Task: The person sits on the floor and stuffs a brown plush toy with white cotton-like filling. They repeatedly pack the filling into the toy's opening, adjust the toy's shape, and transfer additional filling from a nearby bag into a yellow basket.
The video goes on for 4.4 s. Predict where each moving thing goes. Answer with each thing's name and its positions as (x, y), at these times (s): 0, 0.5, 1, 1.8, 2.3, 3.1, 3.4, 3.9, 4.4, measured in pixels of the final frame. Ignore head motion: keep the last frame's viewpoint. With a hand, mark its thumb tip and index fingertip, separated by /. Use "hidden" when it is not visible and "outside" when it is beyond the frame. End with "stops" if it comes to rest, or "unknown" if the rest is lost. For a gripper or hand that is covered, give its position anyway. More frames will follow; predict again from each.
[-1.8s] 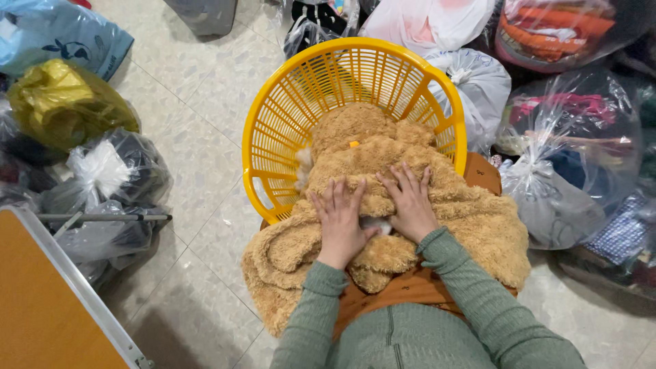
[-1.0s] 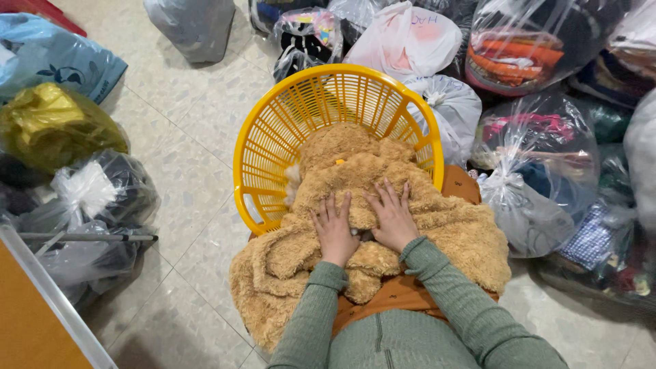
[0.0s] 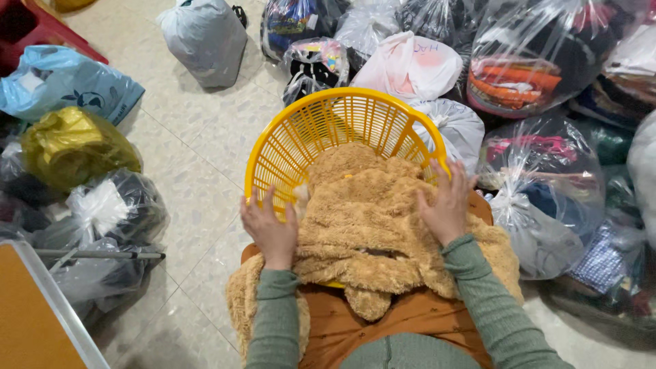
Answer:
brown plush teddy bear: (367, 231) (359, 227) (408, 181) (441, 164) (441, 201) (441, 205) (443, 203) (454, 187) (498, 170)
yellow plastic basket: (346, 182) (343, 181) (406, 123) (433, 111) stops
left hand: (291, 207)/(272, 190) (253, 215)/(234, 191) (310, 165)/(288, 137) (323, 211)/(323, 192) (450, 314)/(462, 278) (399, 174)/(385, 156) (411, 170)/(369, 144) (394, 151)/(389, 134) (536, 226)/(552, 191)
right hand: (417, 194)/(434, 164) (442, 180)/(457, 158) (517, 136)/(540, 110) (487, 143)/(507, 119) (452, 187)/(486, 151) (519, 144)/(550, 125) (510, 147)/(523, 142) (564, 133)/(550, 121) (551, 215)/(575, 190)

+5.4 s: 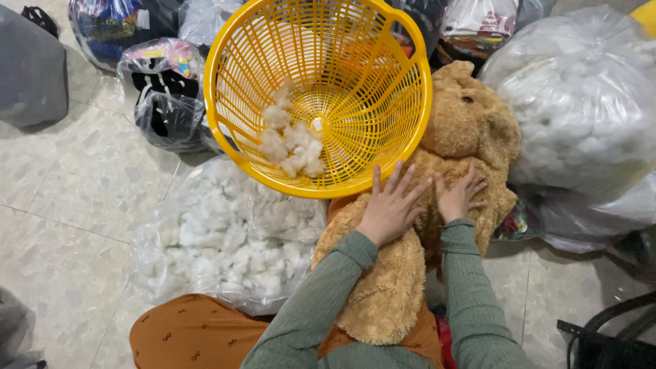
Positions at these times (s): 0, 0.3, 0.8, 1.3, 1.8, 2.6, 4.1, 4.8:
brown plush teddy bear: (436, 195) (443, 194) (427, 221) stops
small clump of white stuffing: hidden hidden hidden hidden hidden (247, 254) (309, 136) (321, 147)
left hand: (420, 210)/(427, 179) (377, 209)/(373, 182) (230, 238)/(207, 227) (233, 258)/(200, 249) (255, 285)/(230, 254) (230, 274)/(221, 262) (271, 133)/(250, 112) (216, 225)/(198, 213)
right hand: (437, 174)/(476, 164) (456, 160)/(488, 153) (243, 247)/(228, 228) (275, 238)/(273, 215) (268, 273)/(240, 247) (257, 253)/(245, 249) (290, 165)/(298, 132) (242, 224)/(234, 218)

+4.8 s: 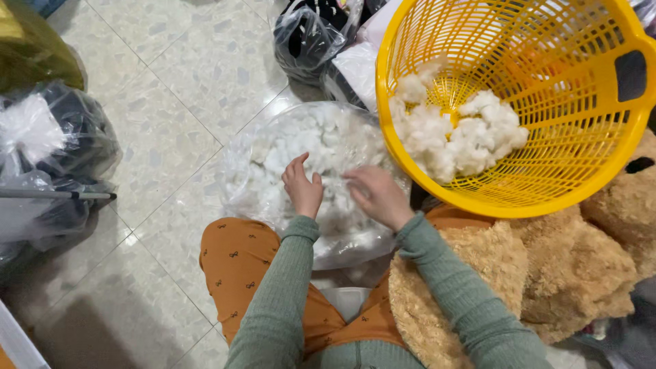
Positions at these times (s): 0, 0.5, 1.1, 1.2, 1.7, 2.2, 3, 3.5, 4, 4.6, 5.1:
large clump of white stuffing: hidden hidden (325, 188) (328, 189) (331, 192) (320, 182) (350, 116) (497, 85) (478, 125) stops
left hand: (318, 173)/(307, 154) (319, 205)/(308, 156) (303, 220)/(302, 178) (298, 213)/(303, 179) (300, 197)/(305, 184) (319, 203)/(307, 192) (353, 159)/(326, 128) (484, 129)/(498, 68) (385, 135)/(391, 119) (308, 209)/(296, 188) (321, 229)/(294, 184)
right hand: (355, 188)/(351, 179) (351, 213)/(362, 180) (346, 207)/(347, 154) (353, 209)/(350, 163) (356, 183)/(354, 181) (329, 199)/(327, 183) (365, 166)/(381, 135) (497, 142)/(548, 109) (412, 162)/(414, 143) (332, 226)/(319, 212) (343, 232)/(346, 179)

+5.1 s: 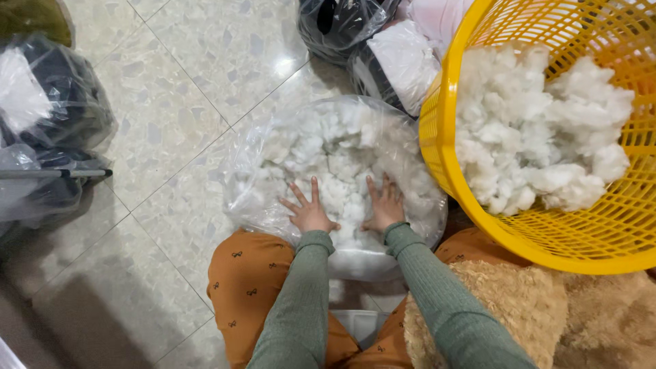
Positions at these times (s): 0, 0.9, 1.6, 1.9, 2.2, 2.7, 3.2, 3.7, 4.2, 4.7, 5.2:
large clump of white stuffing: (348, 200) (348, 205) (339, 189) (335, 183) (332, 164) outside (584, 105) stops
left hand: (338, 227)/(312, 176) (341, 224)/(320, 187) (350, 211)/(334, 196) (344, 218)/(325, 202) (365, 222)/(334, 199) (607, 156)/(628, 74) (540, 152)/(565, 108) (349, 191)/(326, 164) (353, 203)/(338, 169) (351, 197)/(331, 165) (289, 175)/(245, 164)
right hand: (361, 231)/(369, 174) (365, 208)/(362, 190) (344, 219)/(345, 193) (343, 230)/(338, 201) (352, 239)/(352, 207) (634, 161)/outside (529, 156)/(588, 118) (378, 210)/(371, 179) (415, 181)/(402, 147) (382, 191)/(379, 190) (391, 204)/(382, 203)

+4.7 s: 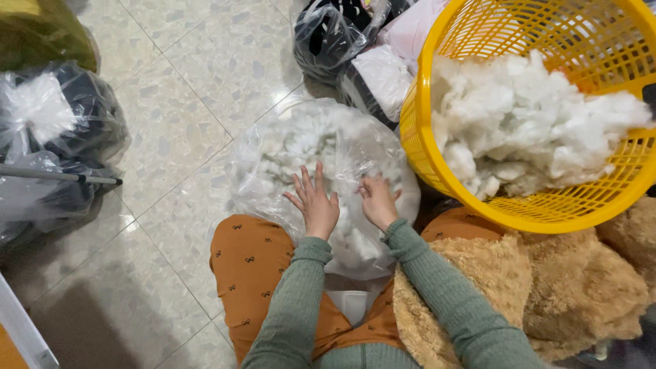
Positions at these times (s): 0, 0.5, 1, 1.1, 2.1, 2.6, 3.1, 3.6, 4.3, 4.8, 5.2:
yellow plastic basket: (533, 111) (533, 111) (533, 111) (533, 111) (533, 111) (533, 111) (544, 94) (472, 82) (359, 136) (289, 62) (307, 69)
clear plastic bag of white stuffing: (324, 187) (313, 192) (320, 188) (336, 190) (340, 190) (321, 189) (230, 125) (179, 163) stops
knotted gray-white bag with blue writing: hidden hidden hidden hidden hidden hidden hidden hidden (502, 122) (482, 111) (497, 106)
large clump of white stuffing: (528, 115) (528, 115) (528, 115) (528, 115) (528, 115) (528, 115) (529, 104) (459, 93) (365, 143) (310, 63) (328, 73)
left hand: (334, 194)/(316, 164) (279, 173)/(240, 163) (309, 177)/(294, 158) (369, 199)/(367, 175) (325, 182)/(341, 139) (258, 143)/(274, 129) (163, 141)/(160, 133) (210, 161)/(144, 146) (269, 170)/(264, 152) (257, 164)/(241, 140) (256, 168)/(243, 144)
right hand: (364, 189)/(361, 190) (370, 198)/(362, 198) (382, 178)/(383, 178) (394, 171)/(383, 177) (356, 205)/(358, 200) (405, 180)/(425, 150) (457, 178)/(457, 161) (451, 206)/(432, 197) (404, 206)/(393, 202) (448, 149)/(473, 144) (458, 141)/(458, 144)

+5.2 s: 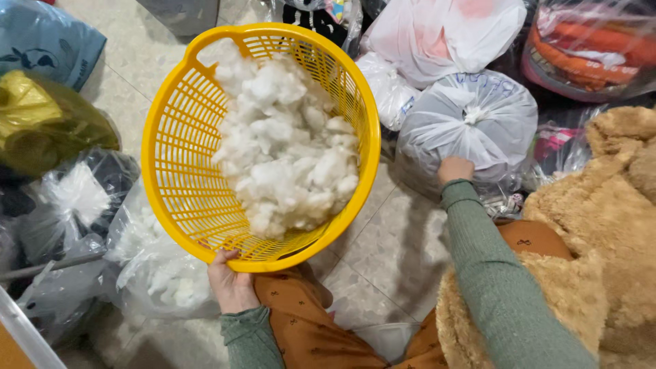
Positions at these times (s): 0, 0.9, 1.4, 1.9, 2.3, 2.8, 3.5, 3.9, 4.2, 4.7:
yellow plastic basket: (260, 147) (223, 165) (269, 186) (340, 183) (354, 181) (352, 253) (365, 249) stops
knotted gray-white bag with blue writing: (467, 131) (373, 233) (360, 331) (360, 331) (360, 331) hidden hidden hidden hidden hidden
large clump of white stuffing: (285, 141) (248, 157) (287, 186) (344, 192) (356, 189) (358, 257) (365, 248) stops
left hand: (234, 253)/(220, 230) (227, 273)/(203, 252) (224, 285)/(197, 257) (259, 238)/(245, 219) (266, 244)/(250, 222) (261, 306)/(247, 282) (289, 321)/(246, 297) (294, 315)/(243, 295) stops
right hand: (445, 164)/(447, 166) (344, 286)/(340, 282) (424, 185)/(422, 185) (452, 188)/(477, 148) (477, 188)/(498, 146) (453, 215)/(477, 168) (427, 268)/(424, 232) (423, 288)/(412, 247) (421, 294)/(410, 253) (367, 289)/(354, 261)

